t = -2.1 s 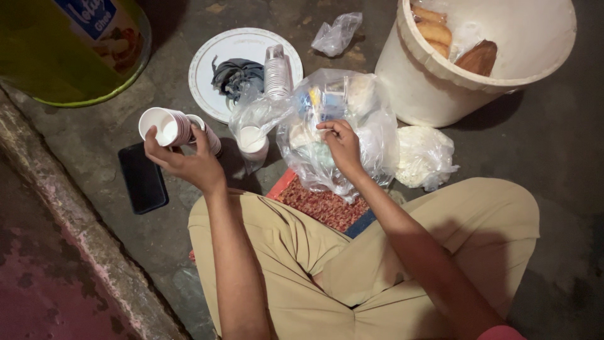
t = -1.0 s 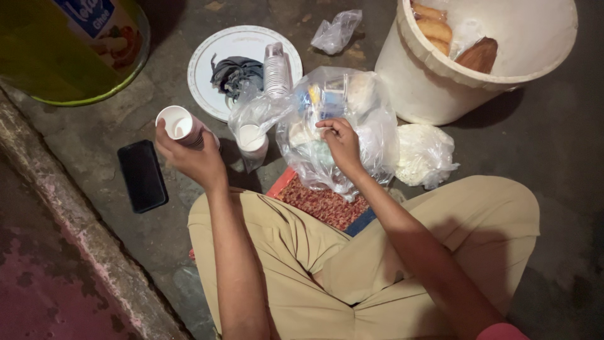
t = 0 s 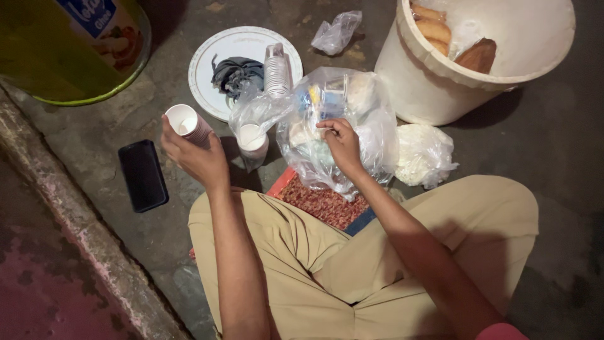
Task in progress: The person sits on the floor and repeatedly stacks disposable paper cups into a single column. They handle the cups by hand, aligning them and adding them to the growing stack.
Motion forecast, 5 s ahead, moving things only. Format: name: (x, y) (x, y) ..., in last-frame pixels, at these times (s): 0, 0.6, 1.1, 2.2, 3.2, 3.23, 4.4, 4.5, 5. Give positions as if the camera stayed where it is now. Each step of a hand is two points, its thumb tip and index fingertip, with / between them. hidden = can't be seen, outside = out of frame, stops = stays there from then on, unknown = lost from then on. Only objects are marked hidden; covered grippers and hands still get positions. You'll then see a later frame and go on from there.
stack of brown Nescafe paper cups: (252, 144) (252, 144) (255, 140) (300, 142) (286, 147) stops
clear plastic cup sleeve: (257, 115) (257, 115) (259, 113) (309, 129) (300, 130) (300, 130) (296, 127) (296, 126) (293, 117)
left hand: (211, 135)/(161, 116) (274, 127)/(230, 107) (279, 150)/(225, 116) (305, 160)/(292, 121) (297, 137)/(287, 142) (296, 137)/(287, 142) (287, 135)/(274, 139) (283, 133)/(273, 135) (274, 131)/(268, 134)
right hand: (327, 132)/(318, 128) (328, 132)/(319, 127) (327, 131)/(318, 127) (308, 138)/(313, 114) (303, 147)/(304, 142) stops

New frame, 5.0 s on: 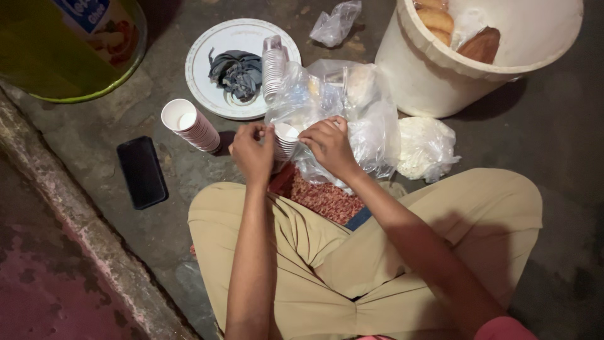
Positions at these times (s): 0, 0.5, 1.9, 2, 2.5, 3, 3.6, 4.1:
stack of brown Nescafe paper cups: (284, 144) (284, 144) (286, 136) (286, 136) (292, 134) (299, 124) (309, 117) (307, 115)
clear plastic cup sleeve: (291, 111) (292, 120) (299, 132) (299, 132) (299, 132) (293, 127) (294, 119) (286, 117)
left hand: (272, 126)/(265, 130) (290, 136)/(268, 126) (287, 154)/(274, 120) (287, 154)/(272, 121) (292, 152)/(284, 119) (293, 148)/(267, 110) (280, 130)/(278, 127) (273, 129)/(272, 127)
right hand: (301, 140)/(302, 139) (304, 137)/(305, 134) (304, 142)/(304, 137) (303, 142)/(304, 136) (302, 145)/(310, 139) (315, 123)/(313, 124) (328, 115)/(323, 115) (324, 116)/(319, 122)

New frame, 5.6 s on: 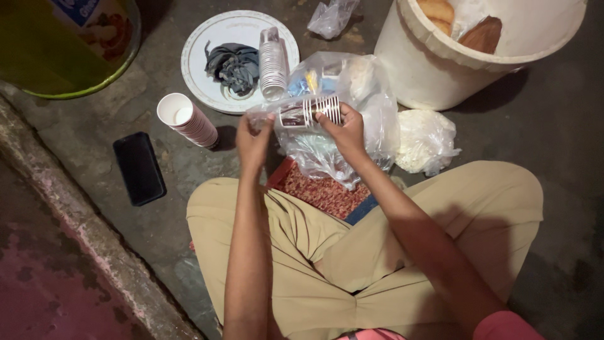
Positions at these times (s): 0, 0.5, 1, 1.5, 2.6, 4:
stack of brown Nescafe paper cups: (311, 112) (312, 114) (315, 115) (319, 113) (340, 99) (300, 128)
clear plastic cup sleeve: (273, 114) (277, 114) (272, 115) (261, 110) (271, 130) (233, 159)
left hand: (270, 118)/(260, 113) (281, 124)/(280, 121) (266, 120)/(268, 118) (266, 118)/(227, 104) (255, 131)/(229, 103) (297, 139)/(293, 120)
right hand: (318, 115)/(321, 112) (315, 119)/(317, 114) (313, 121)/(317, 115) (317, 119)/(323, 113) (335, 104)/(342, 100) (299, 146)/(308, 104)

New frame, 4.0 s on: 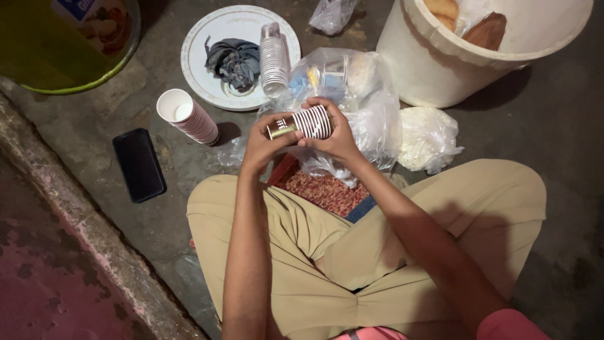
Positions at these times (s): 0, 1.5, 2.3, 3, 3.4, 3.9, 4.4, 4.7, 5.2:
stack of brown Nescafe paper cups: (300, 125) (299, 127) (299, 126) (299, 128) (298, 123) (301, 123) (284, 114) (288, 116) (276, 111)
left hand: (297, 136)/(293, 117) (299, 139)/(292, 116) (280, 129)/(278, 116) (298, 134)/(292, 116) (308, 137)/(272, 98) (314, 138)/(272, 94) (297, 129)/(261, 95) (303, 132)/(259, 91) (296, 125)/(244, 92)
right hand: (299, 143)/(308, 101) (304, 145)/(308, 109) (305, 142)/(313, 108) (301, 148)/(307, 114) (298, 143)/(314, 99) (298, 140)/(316, 101) (308, 141)/(301, 131) (310, 142)/(310, 143) (309, 133)/(321, 96)

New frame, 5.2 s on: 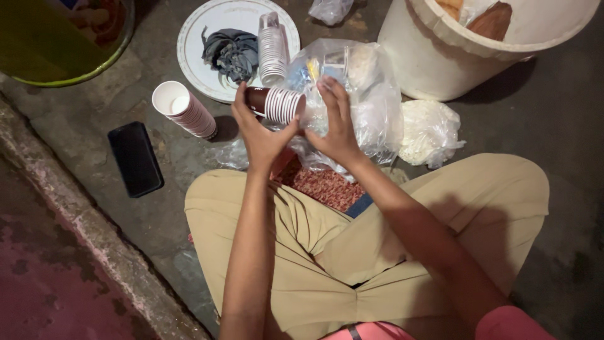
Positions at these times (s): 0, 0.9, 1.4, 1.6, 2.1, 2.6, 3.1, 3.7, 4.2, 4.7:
stack of brown Nescafe paper cups: (275, 104) (266, 102) (302, 111) (304, 113) (301, 116) (299, 122) stops
left hand: (295, 118)/(241, 84) (286, 113)/(231, 84) (302, 120)/(260, 82) (289, 111)/(264, 84) (277, 106)/(271, 98) (292, 116)/(289, 103) (297, 123)/(284, 97) (295, 122)/(282, 99) (291, 119)/(279, 100) (287, 114)/(279, 101)
right hand: (308, 126)/(320, 88) (297, 130)/(312, 90) (307, 130)/(312, 102) (302, 131)/(311, 100) (304, 135)/(311, 103) (300, 141)/(304, 109) (301, 139)/(306, 106) (298, 141)/(305, 108) (299, 140)/(303, 112) (297, 141)/(299, 118)

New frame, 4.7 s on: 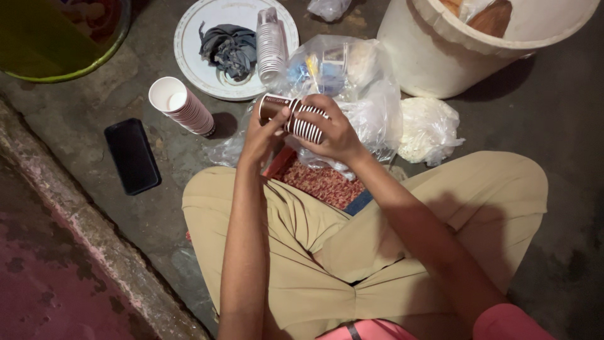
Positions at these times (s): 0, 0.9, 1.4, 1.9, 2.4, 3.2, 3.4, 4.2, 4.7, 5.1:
stack of brown Nescafe paper cups: (294, 118) (293, 113) (291, 112) (291, 111) (290, 110) (289, 108) (287, 107) (288, 105) (278, 103) (285, 107)
left hand: (286, 111)/(277, 98) (293, 124)/(280, 97) (292, 118)/(285, 108) (296, 130)/(288, 106) (296, 126)/(286, 104) (296, 127)/(286, 106) (295, 124)/(284, 104) (296, 127)/(285, 101) (285, 117)/(275, 101) (299, 126)/(292, 105)
right hand: (295, 138)/(297, 115) (300, 135)/(306, 103) (299, 135)/(308, 105) (300, 134)/(307, 104) (295, 135)/(305, 103) (298, 133)/(311, 104) stops

